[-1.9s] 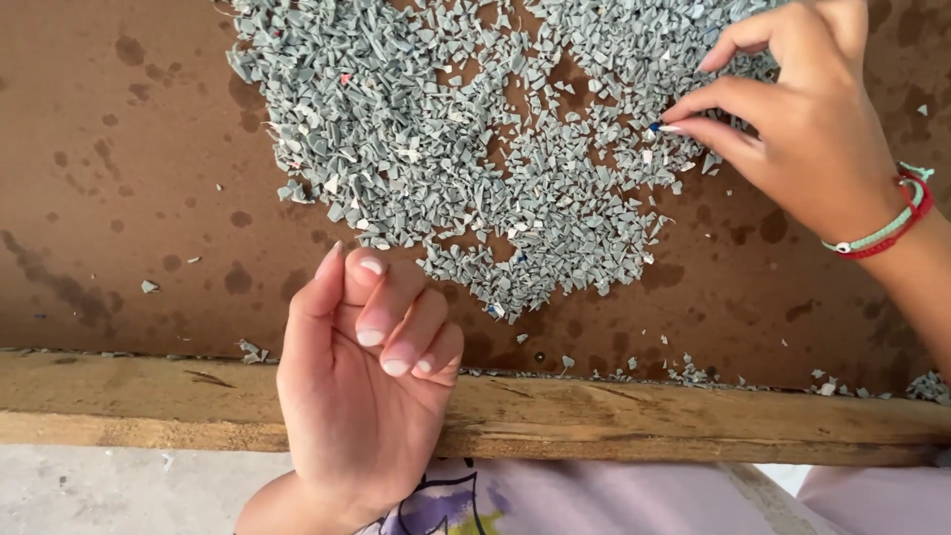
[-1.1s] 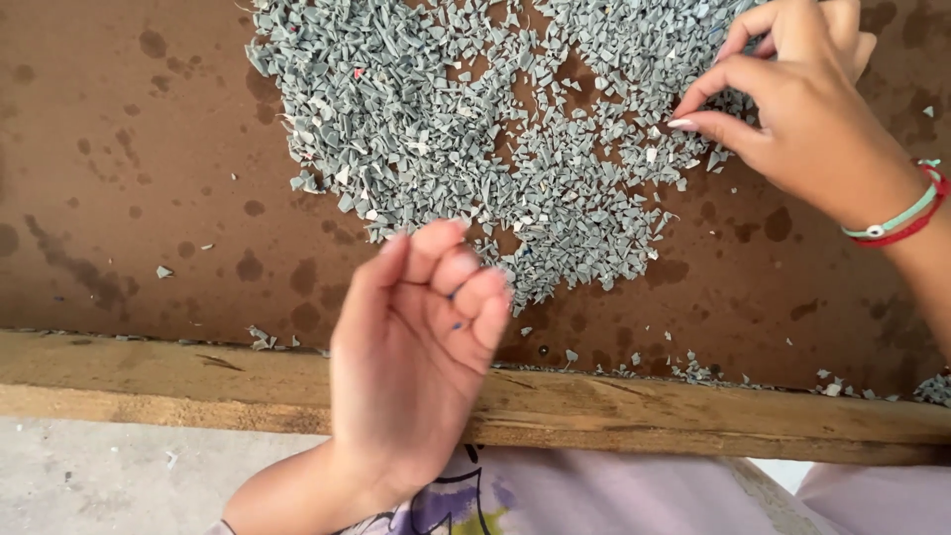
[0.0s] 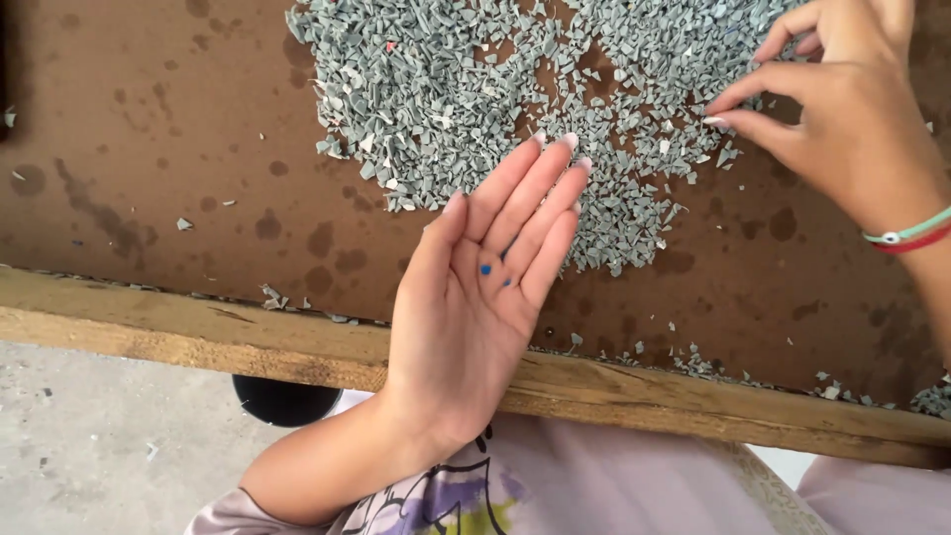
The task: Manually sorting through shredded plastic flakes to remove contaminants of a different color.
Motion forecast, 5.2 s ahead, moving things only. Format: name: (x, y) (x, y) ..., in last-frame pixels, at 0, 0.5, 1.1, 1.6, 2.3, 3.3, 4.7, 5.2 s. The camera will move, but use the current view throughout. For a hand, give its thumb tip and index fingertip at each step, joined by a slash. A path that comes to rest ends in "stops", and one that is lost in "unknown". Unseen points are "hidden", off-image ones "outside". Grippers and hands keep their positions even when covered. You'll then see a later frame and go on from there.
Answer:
pile of grey plastic flakes: (538, 107) (538, 107) (538, 107) (538, 107) (538, 107) (538, 107) (534, 77) (538, 83)
bunch of blue plastic flakes: (493, 270) (490, 273) (489, 275) (493, 276) (493, 275) (605, 324) (338, 251) (347, 252)
left hand: (462, 196)/(538, 147) (457, 195)/(539, 149) (456, 199)/(540, 154) (459, 199)/(545, 156) (460, 198)/(547, 156) (606, 238)/(700, 235) (291, 196)/(331, 146) (296, 200)/(327, 151)
right hand: (712, 112)/(722, 104) (717, 105)/(729, 93) (714, 109)/(724, 95) (713, 116)/(720, 101) (721, 106)/(735, 94) (699, 330)/(668, 310) (552, 227)/(503, 94) (591, 227)/(570, 70)

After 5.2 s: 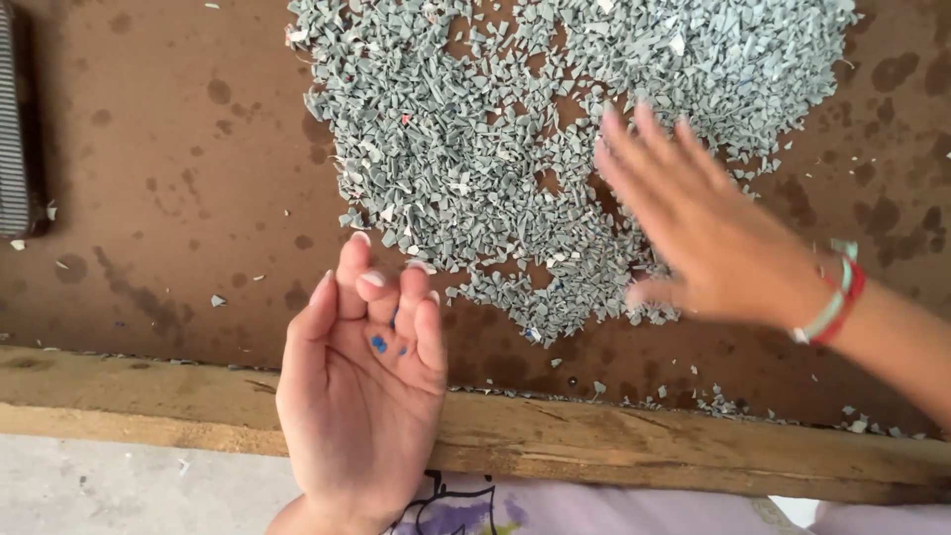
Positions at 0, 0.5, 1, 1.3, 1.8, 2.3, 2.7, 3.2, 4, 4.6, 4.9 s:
pile of grey plastic flakes: (557, 146) (556, 149) (560, 148) (554, 152) (544, 167) stops
bunch of blue plastic flakes: (382, 343) (382, 348) (380, 347) (381, 346) (377, 346) (377, 348) (376, 353) (376, 355) (480, 355) stops
left hand: (330, 294)/(358, 248) (326, 296)/(351, 255) (323, 296)/(344, 255) (323, 296)/(343, 256) (318, 297)/(337, 257) (317, 298)/(338, 262) (320, 301)/(343, 268) (319, 302)/(348, 269) (446, 292)/(517, 224) stops
right hand: (621, 303)/(591, 139) (599, 324)/(544, 190) (654, 306)/(617, 166) (689, 260)/(652, 141) (731, 180)/(722, 124) (698, 133)/(693, 121) (676, 123)/(684, 124) (678, 130)/(693, 118) (694, 122)/(692, 114) (675, 129)/(689, 122) (679, 126)/(690, 119)

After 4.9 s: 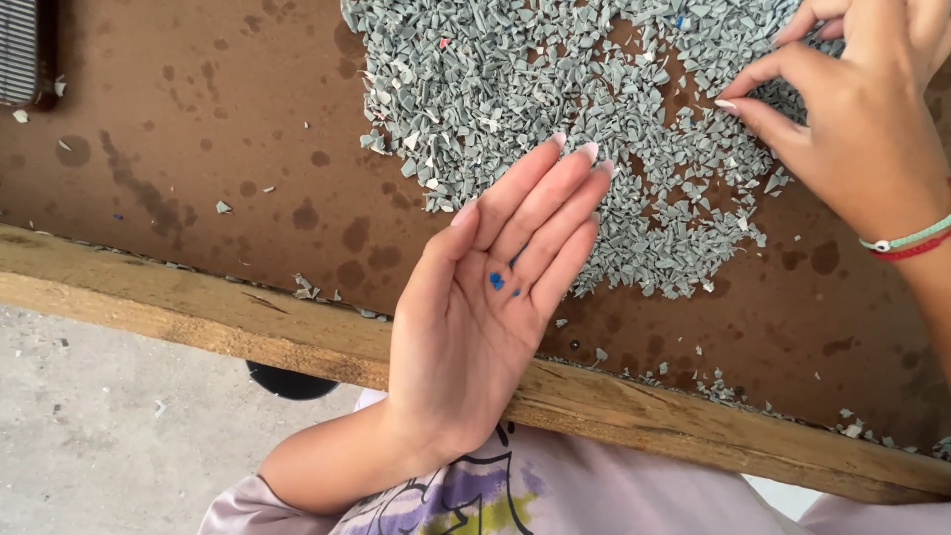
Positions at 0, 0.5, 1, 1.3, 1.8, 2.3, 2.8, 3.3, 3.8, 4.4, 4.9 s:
bunch of blue plastic flakes: (499, 281) (501, 281) (500, 282) (499, 284) (497, 283) (496, 284) (498, 283) (501, 283) (641, 337) (596, 315) (470, 277)
blue plastic flake: (716, 100) (697, 120) (693, 121) (692, 121) (691, 122) (694, 119) (692, 120) (694, 124) hidden hidden hidden
left hand: (473, 204)/(556, 147) (473, 204)/(559, 149) (475, 206)/(559, 151) (475, 207)/(561, 150) (472, 205)/(560, 152) (470, 207)/(559, 151) (470, 207)/(559, 150) (473, 207)/(560, 151) (640, 251)/(740, 245) (596, 226)/(695, 225) (434, 194)/(538, 154)
right hand: (726, 92)/(740, 84) (701, 115)/(715, 104) (699, 115)/(708, 106) (694, 114)/(708, 108) (691, 115)/(708, 105) (696, 111)/(715, 105) (691, 123)/(712, 103) (698, 130)/(717, 109) (685, 348)/(678, 324) (704, 306)/(700, 278) (680, 15)/outside

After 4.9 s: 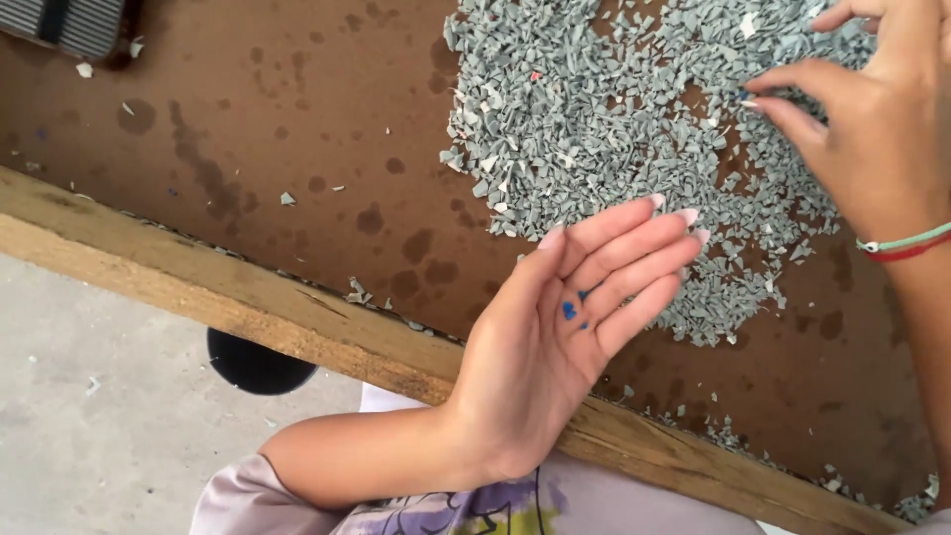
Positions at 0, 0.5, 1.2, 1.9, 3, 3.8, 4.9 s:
blue plastic flake: (744, 95) (744, 100) (744, 103) (762, 115) (664, 200) hidden hidden
left hand: (555, 228)/(652, 205) (561, 229)/(656, 209) (565, 235)/(658, 212) (571, 236)/(657, 207) (543, 239)/(606, 172) stops
right hand: (748, 90)/(766, 75) (757, 95)/(774, 91) (743, 102)/(770, 96) (764, 124)/(779, 118) (674, 210)/(685, 193) (689, 212)/(701, 191) (705, 267)/(719, 260)

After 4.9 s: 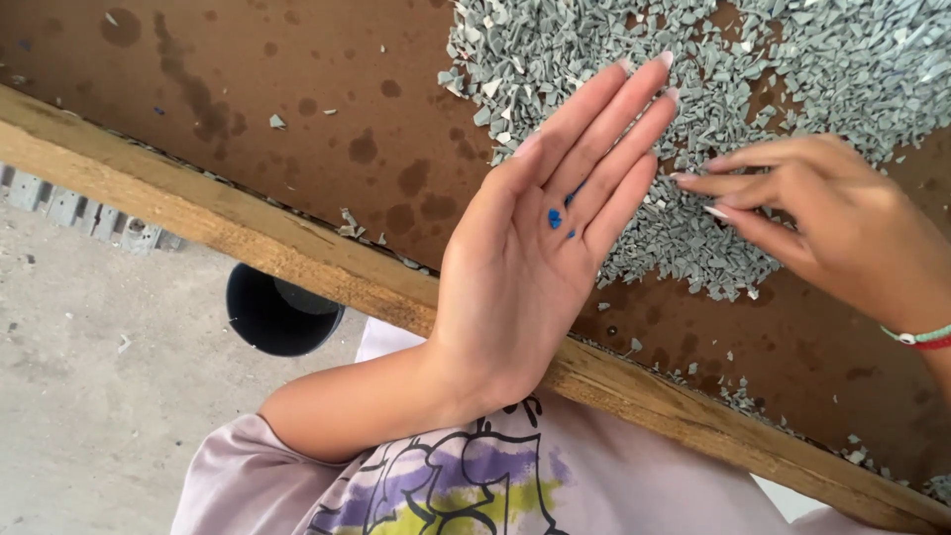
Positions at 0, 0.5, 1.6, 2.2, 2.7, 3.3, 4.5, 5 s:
pile of grey plastic flakes: (698, 97) (698, 97) (698, 97) (698, 97) (698, 97) (696, 75) (706, 42) (727, 23)
bunch of blue plastic flakes: (557, 218) (558, 214) (510, 158) (514, 164) (514, 166) (518, 176) (509, 169) (511, 178)
left hand: (543, 141)/(622, 70) (544, 135)/(622, 68) (483, 80)/(561, 31) (486, 82)/(573, 39) (485, 84)/(571, 43) (486, 102)/(568, 67) (479, 97)/(563, 62) (482, 102)/(561, 63)
right hand: (728, 212)/(745, 202) (740, 197)/(763, 194) (753, 63)/(764, 0) (736, 60)/outside (738, 37)/outside (693, 191)/(705, 15) (673, 80)/(707, 1) (713, 45)/(683, 2)

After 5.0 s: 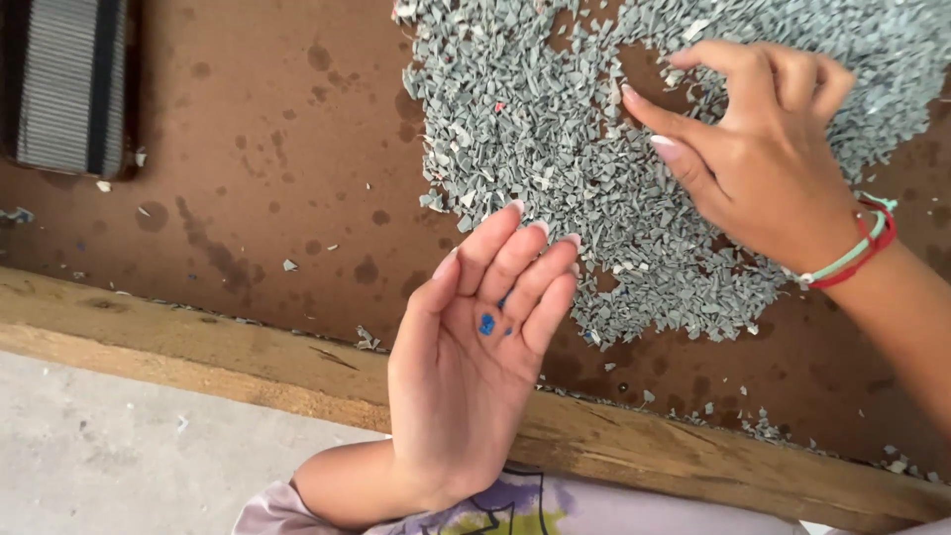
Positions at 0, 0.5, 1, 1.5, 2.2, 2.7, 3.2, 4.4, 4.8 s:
bunch of blue plastic flakes: (489, 322) (497, 323) (588, 342) (540, 338) (538, 331) (534, 333) (536, 333) (543, 340) (541, 339)
left hand: (453, 263)/(515, 216) (475, 258)/(531, 182) (570, 274)/(646, 220) (516, 267)/(597, 207) (512, 260)/(590, 202) (508, 263)/(585, 202) (509, 264)/(589, 203) (516, 274)/(593, 206) (512, 272)/(591, 205)
right hand: (653, 149)/(622, 106) (814, 98)/(700, 105) (645, 325)/(652, 313) (793, 124)/(756, 92) (729, 199)/(725, 122) (706, 188)/(694, 108) (713, 184)/(695, 106) (766, 114)/(739, 103) (707, 93)/(728, 75)

